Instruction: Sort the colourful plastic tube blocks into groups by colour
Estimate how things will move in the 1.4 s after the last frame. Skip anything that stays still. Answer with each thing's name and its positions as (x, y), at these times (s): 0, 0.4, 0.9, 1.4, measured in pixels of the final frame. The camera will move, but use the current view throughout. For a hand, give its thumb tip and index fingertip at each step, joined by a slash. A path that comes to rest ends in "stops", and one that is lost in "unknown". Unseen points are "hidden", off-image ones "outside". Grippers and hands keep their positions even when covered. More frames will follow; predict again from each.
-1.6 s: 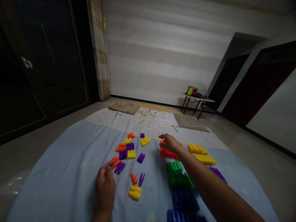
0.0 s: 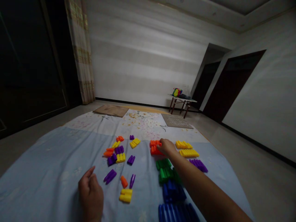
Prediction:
right hand: (159, 145)/(160, 143) (159, 142)/(163, 141) (139, 153)/(137, 150) (114, 167)/(111, 157)

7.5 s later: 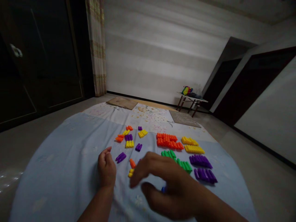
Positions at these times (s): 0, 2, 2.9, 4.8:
yellow two-tube block: (131, 173) (188, 143) hidden hidden
yellow three-tube block: (129, 144) (129, 144) (128, 144) (196, 145)

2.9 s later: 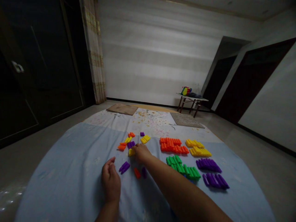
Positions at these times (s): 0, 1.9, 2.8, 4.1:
yellow three-tube block: (131, 152) (201, 148) hidden hidden
yellow tube block: (144, 141) (144, 141) (142, 143) (156, 157)
small yellow tube block: (148, 138) (148, 138) (146, 143) (146, 147)
right hand: (135, 156)/(132, 150) (209, 149)/(200, 142) (146, 148)/(142, 142) (154, 145)/(152, 138)

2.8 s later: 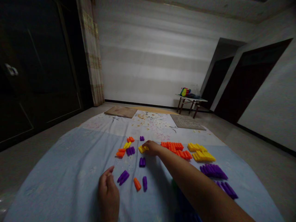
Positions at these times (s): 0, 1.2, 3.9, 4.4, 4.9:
yellow tube block: (142, 149) (158, 166) stops
small yellow tube block: (146, 148) (147, 154) (201, 149) (208, 151) hidden
right hand: (146, 154)/(142, 147) (155, 152)/(153, 144) (204, 156)/(197, 145) (214, 156)/(207, 149) (211, 149)/(203, 143)

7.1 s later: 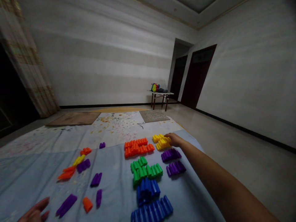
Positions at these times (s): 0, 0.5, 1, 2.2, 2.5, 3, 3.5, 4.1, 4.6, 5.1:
long purple tube block: (67, 205) (67, 205) (67, 205) outside stops
purple two-tube block: (96, 179) (96, 179) (96, 179) (101, 194) (102, 197) (97, 206) stops
small orange tube block: (86, 151) (86, 151) (86, 151) (67, 211) (70, 215) stops
slim yellow tube block: (79, 160) (79, 160) (79, 160) outside stops
purple three-tube block: (83, 166) (83, 166) (83, 166) (87, 189) (88, 196) (87, 202) stops
pointed orange tube block: (67, 173) (67, 173) (67, 173) (46, 216) (57, 209) stops
right hand: (172, 143)/(164, 137) (165, 135)/(159, 131) (103, 159)/(98, 154) outside/(66, 203) (84, 193)/(88, 180) (139, 155)/(136, 151) (167, 160)/(163, 155) (167, 160)/(164, 155) (169, 162)/(167, 156) (190, 146)/(186, 143)

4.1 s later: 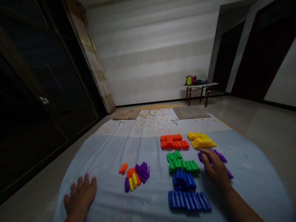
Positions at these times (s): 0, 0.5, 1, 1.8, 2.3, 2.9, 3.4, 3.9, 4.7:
small purple tube block: (144, 165) (144, 165) (144, 165) (144, 162) (151, 155) (151, 153) (151, 156) (157, 164) (170, 149)
purple three-tube block: (138, 169) (138, 169) (138, 169) (139, 161) hidden hidden hidden hidden (143, 163)
left hand: (93, 179)/(84, 176) (94, 180)/(86, 176) (120, 166)/(120, 161) (138, 161)/(138, 161) (150, 154)/(150, 151) (153, 154)/(150, 153) (152, 158)/(151, 150) (156, 167)/(154, 153) unknown
right hand: (203, 157)/(200, 151) (206, 159)/(203, 152) (239, 148)/(233, 144) (235, 152)/(232, 150) (234, 150)/(230, 149) (234, 150)/(229, 149) (231, 151)/(227, 150) (216, 148)/(212, 144) (173, 155)/(166, 145)

